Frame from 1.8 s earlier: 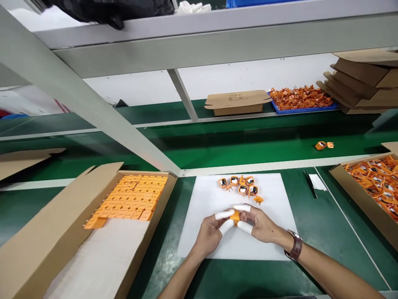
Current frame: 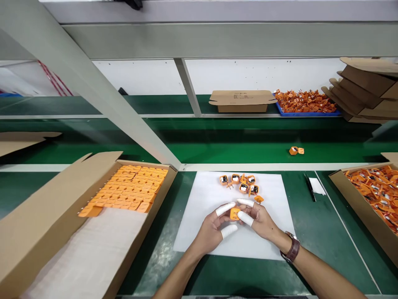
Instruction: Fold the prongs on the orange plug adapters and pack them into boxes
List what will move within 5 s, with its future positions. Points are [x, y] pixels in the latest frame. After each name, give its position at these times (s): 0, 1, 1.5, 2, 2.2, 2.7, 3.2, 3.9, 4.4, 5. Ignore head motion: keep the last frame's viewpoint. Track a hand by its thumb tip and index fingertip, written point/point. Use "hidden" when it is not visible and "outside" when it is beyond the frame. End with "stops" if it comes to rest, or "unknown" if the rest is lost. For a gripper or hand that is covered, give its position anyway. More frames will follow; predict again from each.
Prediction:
orange plug adapter: [234, 214] [227, 211] [228, 213] [235, 218] [238, 211] [238, 207] [236, 217] [235, 218] [232, 218] [231, 216]
open orange plug adapter: [294, 150] [278, 150] [267, 182] [261, 180] stops
left hand: [237, 227]/[235, 204] [231, 223]/[226, 208] [232, 222]/[228, 207] [240, 225]/[239, 209] [241, 219]/[241, 204] [238, 210]/[238, 203] [239, 217]/[239, 212] [236, 219]/[234, 211] [235, 224]/[239, 212] [234, 225]/[233, 212]
right hand: [240, 215]/[235, 201] [273, 150]/[274, 144] [266, 188]/[260, 171] [244, 226]/[237, 218] [249, 211]/[245, 205] [244, 212]/[241, 210] [248, 223]/[236, 220] [242, 225]/[238, 217] [238, 226]/[230, 219] [237, 221]/[233, 208]

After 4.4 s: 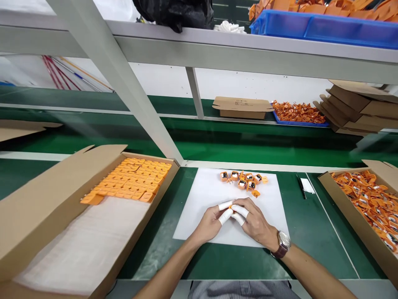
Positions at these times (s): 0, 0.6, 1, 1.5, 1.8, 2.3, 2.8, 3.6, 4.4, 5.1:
right hand: [236, 215]/[230, 207] [235, 211]/[232, 200] [235, 213]/[231, 202] [235, 214]/[231, 202] [235, 213]/[231, 201] [236, 211]/[231, 203] [237, 212]/[230, 204] [237, 211]/[231, 201] [236, 209]/[233, 196] [237, 208]/[234, 196]

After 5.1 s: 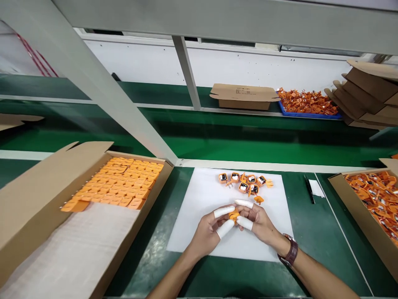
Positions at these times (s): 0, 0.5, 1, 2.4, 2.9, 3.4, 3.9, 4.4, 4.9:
left hand: [233, 222]/[236, 210] [235, 224]/[236, 212] [232, 217]/[233, 200] [235, 221]/[237, 212] [234, 221]/[237, 209] [233, 220]/[236, 211] [234, 221]/[236, 209] [232, 222]/[232, 207] [235, 222]/[235, 211]

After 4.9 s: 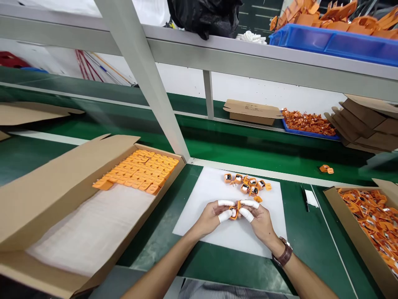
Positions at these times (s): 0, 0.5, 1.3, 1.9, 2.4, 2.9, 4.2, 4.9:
open orange plug adapter: [326, 169] [326, 169] [326, 169] [326, 169] [326, 169] [326, 169] [271, 192] [264, 191]
right hand: [241, 210]/[240, 204] [242, 215]/[240, 207] [239, 217]/[234, 206] [232, 220]/[228, 207] [234, 213]/[231, 203] [233, 220]/[230, 212] [272, 198]/[271, 183] [252, 217]/[245, 201]

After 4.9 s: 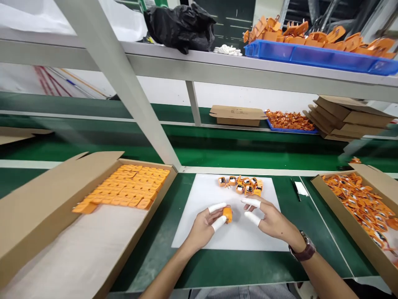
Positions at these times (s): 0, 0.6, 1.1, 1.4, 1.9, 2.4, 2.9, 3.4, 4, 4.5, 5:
orange plug adapter: [228, 214] [221, 217] [222, 214] [222, 213] [223, 213] [223, 212] [221, 211] stops
left hand: [228, 217]/[227, 205] [223, 221]/[222, 214] [220, 222]/[220, 206] [224, 222]/[221, 202] [222, 217]/[222, 209] [225, 216]/[223, 208] [223, 212]/[221, 204] [223, 212]/[222, 205] [225, 219]/[222, 208] [223, 215]/[221, 206] [220, 214]/[221, 205]
right hand: [249, 213]/[240, 199] [222, 224]/[218, 208] [226, 215]/[222, 203] [226, 213]/[223, 202] [225, 215]/[222, 204] [227, 214]/[221, 202] [226, 219]/[224, 201] [227, 219]/[224, 201] [230, 209]/[228, 203] [230, 211]/[230, 211] [232, 206]/[226, 211]

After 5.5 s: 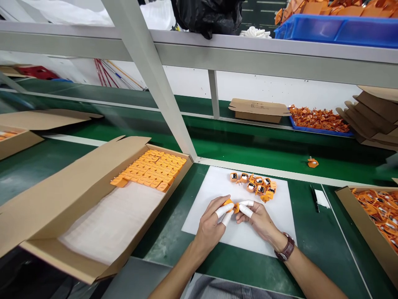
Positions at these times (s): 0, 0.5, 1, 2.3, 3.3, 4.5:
left hand: [227, 212]/[235, 204] [233, 207]/[231, 201] [236, 208]/[234, 201] [235, 209]/[235, 202] [233, 213]/[236, 205] [235, 214]/[235, 203]
right hand: [241, 206]/[236, 211] [241, 217]/[236, 211] [240, 214]/[238, 207] [241, 214]/[236, 205] [235, 211]/[233, 204] unknown

